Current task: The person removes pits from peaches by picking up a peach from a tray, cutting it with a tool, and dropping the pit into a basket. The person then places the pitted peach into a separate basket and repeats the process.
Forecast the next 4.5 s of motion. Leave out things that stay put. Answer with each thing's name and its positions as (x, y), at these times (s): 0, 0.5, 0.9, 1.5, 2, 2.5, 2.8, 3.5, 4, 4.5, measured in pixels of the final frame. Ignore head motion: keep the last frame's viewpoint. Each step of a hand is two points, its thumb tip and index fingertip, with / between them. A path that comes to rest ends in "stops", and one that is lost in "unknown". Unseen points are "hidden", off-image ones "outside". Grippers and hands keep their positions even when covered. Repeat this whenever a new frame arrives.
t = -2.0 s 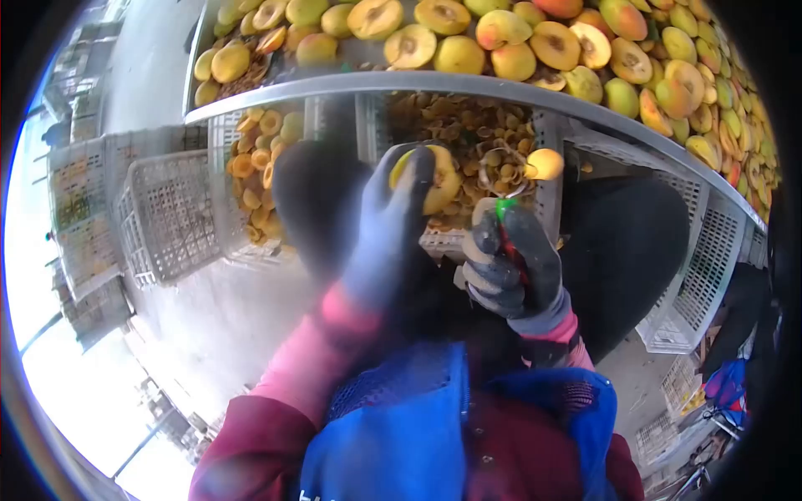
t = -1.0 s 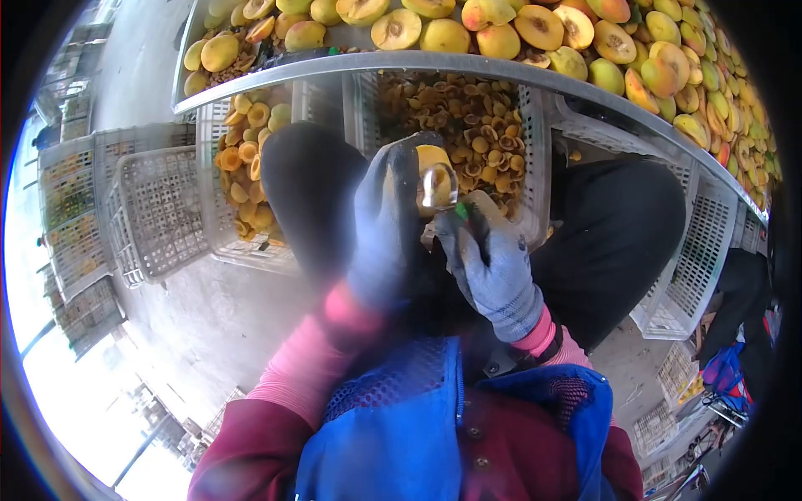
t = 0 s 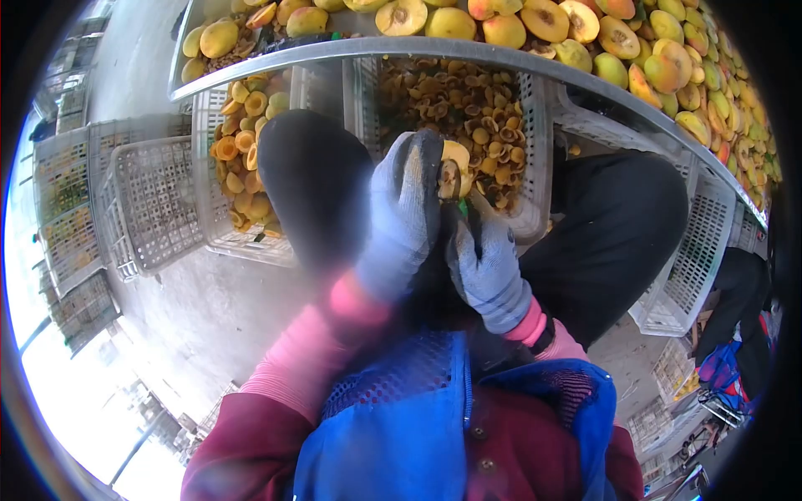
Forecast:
pitting tool with red and green handle: (461, 208) (463, 206) (455, 225) (485, 198) (466, 185) (502, 133) (480, 165) (462, 197) (504, 215) (453, 186)
yellow peach half: (447, 170) (451, 170) (441, 171) (419, 168) hidden hidden hidden hidden hidden hidden
yellow peach half: (400, 16) (400, 16) (400, 16) (400, 16) (400, 16) (463, 80) (465, 123) (461, 156) (466, 169) hidden
peach pit: (449, 179) (453, 177) (460, 164) (471, 142) hidden hidden hidden hidden hidden hidden
peach pit: hidden hidden hidden hidden (406, 6) (441, 76) (464, 134) (462, 166) (496, 171) hidden
left hand: (429, 150)/(433, 139) (439, 144)/(442, 137) (438, 156)/(439, 142) (384, 138)/(405, 139) (401, 25)/(358, 6) (462, 66)/(454, 53) (466, 109)/(453, 81) (453, 148)/(471, 119) (444, 131)/(475, 145) (404, 6)/outside
right hand: (455, 223)/(462, 193) (453, 225)/(460, 191) (457, 213)/(443, 239) (500, 183)/(489, 221) (476, 165)/(456, 197) (507, 146)/(494, 131) (475, 178)/(473, 153) (469, 202)/(443, 205) (513, 192)/(508, 242) (466, 166)/(447, 203)

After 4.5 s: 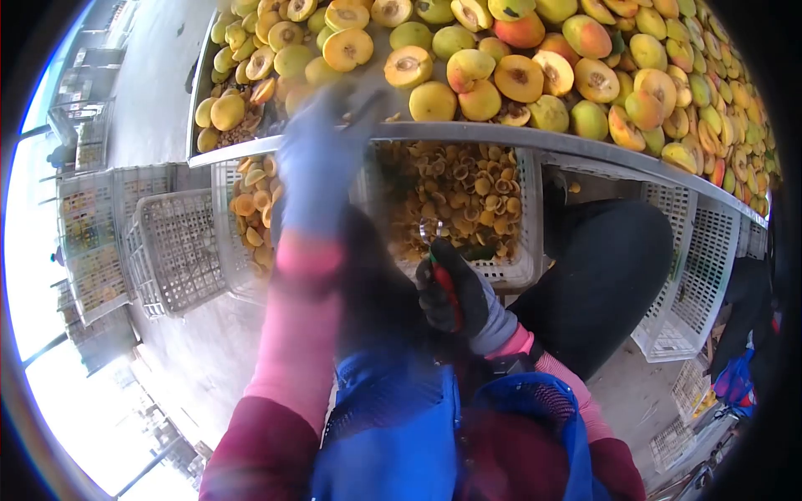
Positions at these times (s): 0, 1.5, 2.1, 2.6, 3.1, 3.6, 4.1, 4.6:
pitting tool with red and green handle: (434, 261) (454, 277) (444, 295) (469, 264) (462, 283) (463, 234) (458, 219) (461, 244)
yellow peach half: (409, 66) (453, 245) (441, 256) (419, 256) (221, 237) hidden hidden hidden
left hand: (376, 102)/(344, 89) (446, 232)/(454, 212) (437, 245)/(443, 229) (418, 252)/(421, 245) (225, 235)/(214, 227) outside outside (421, 28)/(416, 3)
right hand: (446, 241)/(427, 276) (464, 281)/(448, 283) (458, 278)/(456, 323) (466, 270)/(462, 292) (466, 274)/(451, 303) (465, 208)/(450, 228) (456, 211)/(444, 227) (462, 231)/(452, 244)

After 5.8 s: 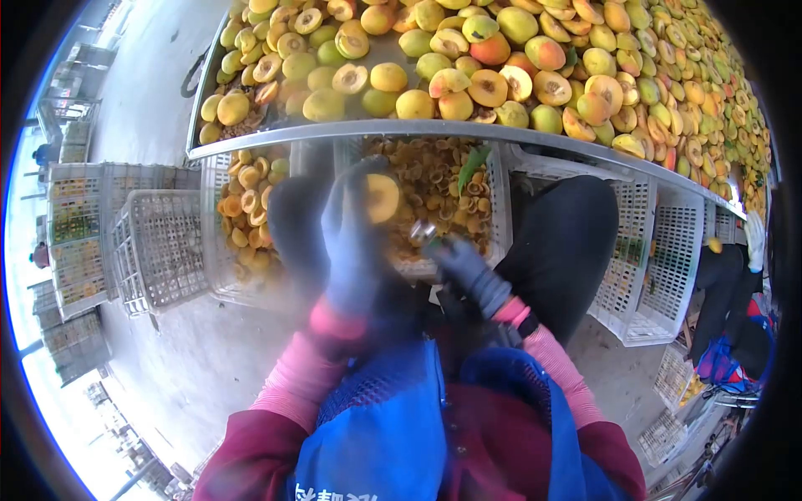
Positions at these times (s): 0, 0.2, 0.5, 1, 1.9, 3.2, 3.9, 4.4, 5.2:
pitting tool with red and green handle: (437, 243) (432, 230) (423, 245) (422, 262) (424, 271) (482, 228) (456, 206) (445, 165) (428, 228)
yellow peach half: (378, 198) (390, 211) (406, 218) (420, 223) (403, 238) (447, 241) hidden hidden hidden
large yellow peach half: (325, 106) (325, 106) (325, 106) (325, 106) (325, 106) (325, 106) (325, 106) (413, 144) (408, 195)
peach pit: hidden hidden hidden hidden hidden hidden hidden (427, 143) (411, 206)
left hand: (351, 177)/(375, 167) (372, 189)/(389, 176) (397, 199)/(402, 183) (414, 207)/(425, 200) (385, 199)/(421, 219) (355, 194)/(365, 170) (330, 114)/(300, 86) (389, 127)/(401, 109) (379, 188)/(393, 181)
right hand: (426, 261)/(429, 248) (428, 248)/(432, 223) (413, 260)/(418, 237) (427, 256)/(409, 277) (435, 253)/(428, 294) (453, 245)/(453, 229) (451, 211)/(443, 214) (433, 176)/(421, 173) (418, 233)/(428, 221)

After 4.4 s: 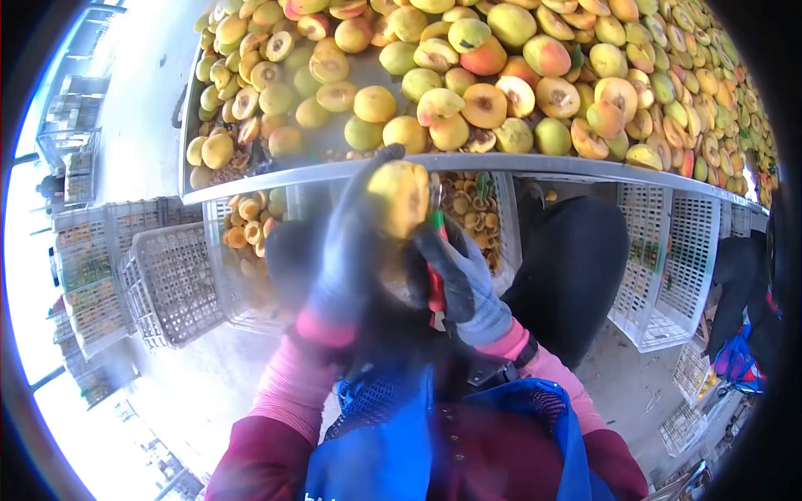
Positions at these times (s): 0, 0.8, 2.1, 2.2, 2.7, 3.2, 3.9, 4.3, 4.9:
pitting tool with red and green handle: (436, 220) (419, 296) (437, 283) (432, 285) (408, 295) hidden (417, 303) (422, 287) (425, 289)
large yellow peach half: (399, 198) (399, 252) (417, 256) (414, 253) (376, 277) (340, 306) (384, 269) (404, 255) (408, 261)
peach pit: (412, 200) (403, 266) (419, 269) hidden hidden hidden hidden (406, 266) (407, 270)
left hand: (366, 193)/(382, 157) (365, 255)/(381, 238) (389, 253)/(400, 229) (387, 254)/(395, 234) (363, 274)/(369, 256) (326, 308)/(334, 290) (375, 271)/(373, 246) (398, 264)/(384, 236) (403, 273)/(381, 233)
right hand: (422, 238)/(411, 229) (409, 304)/(419, 287) (425, 298)/(435, 279) (424, 301)/(435, 278) (413, 304)/(417, 278) unknown

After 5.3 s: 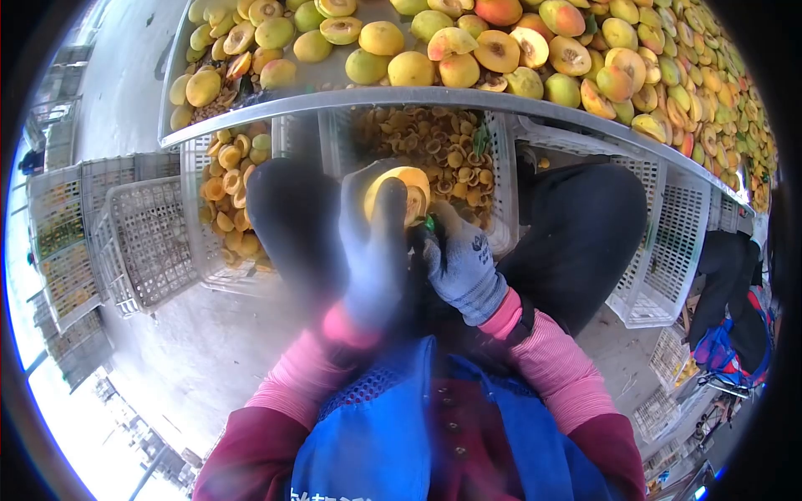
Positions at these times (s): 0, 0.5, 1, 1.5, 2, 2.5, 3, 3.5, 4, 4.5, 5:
pitting tool with red and green handle: (429, 224) (421, 222) (442, 218) (449, 187) (461, 193) (447, 223) (434, 231) (441, 230) stops
large yellow peach half: (399, 197) (402, 193) (413, 186) (390, 209) (404, 190) (398, 184) (411, 198) (416, 197) (419, 194) stops
peach pit: (411, 203) hidden hidden hidden hidden hidden (417, 207) (425, 205) (436, 205) (429, 202) (435, 202)
left hand: (407, 197)/(397, 171) (411, 175)/(412, 177) (396, 178)/(402, 163) (395, 199)/(401, 181) (416, 195)/(384, 161) (403, 191)/(396, 163) (406, 200)/(399, 171) (399, 189)/(407, 171) (398, 189)/(403, 160) (412, 189)/(411, 172) (415, 186)/(404, 166)
right hand: (417, 238)/(426, 213) (422, 238)/(412, 218) (426, 224)/(435, 215) (432, 208)/(433, 177) (437, 208)/(437, 192) (426, 235)/(441, 226) (424, 242)/(436, 223) (430, 238)/(438, 208) (427, 242)/(442, 216) (429, 238)/(429, 213) (429, 239)/(435, 211)

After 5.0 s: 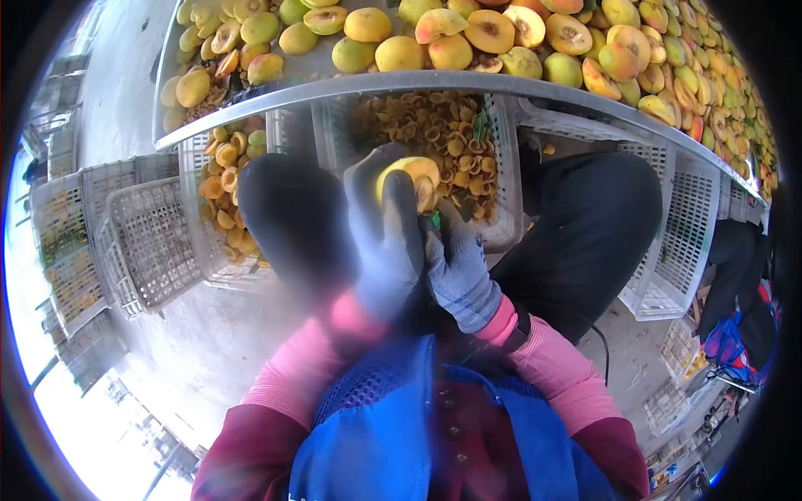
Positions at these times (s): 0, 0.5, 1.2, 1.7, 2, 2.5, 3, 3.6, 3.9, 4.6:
pitting tool with red and green handle: (435, 219) (434, 214) (437, 229) (432, 232) (424, 244) (452, 243) (430, 212) (457, 166) (446, 189) (474, 193)
large yellow peach half: (409, 185) (416, 181) (419, 184) (426, 193) (418, 202) (378, 219) hidden hidden hidden hidden
yellow-green peach half: (353, 54) (353, 54) (353, 54) (353, 54) (353, 54) (353, 54) (353, 54) (419, 131) (428, 155) (435, 175)
peach pit: (424, 192) hidden hidden (423, 203) (415, 212) (446, 186) hidden hidden hidden hidden
left hand: (399, 176)/(389, 154) (409, 168)/(416, 157) (424, 184)/(427, 152) (418, 179)/(439, 167) (414, 192)/(426, 177) (353, 204)/(382, 196) (293, 103)/(261, 91) (395, 115)/(398, 91) (409, 126)/(431, 126) (426, 173)/(435, 148)
right hand: (420, 232)/(428, 202) (431, 225)/(416, 225) (438, 212)/(430, 258) (440, 213)/(442, 253) (432, 224)/(439, 272) (461, 228)/(456, 277) (441, 195)/(425, 223) (459, 175)/(437, 174) (435, 202)/(435, 175) (449, 215)/(452, 181)

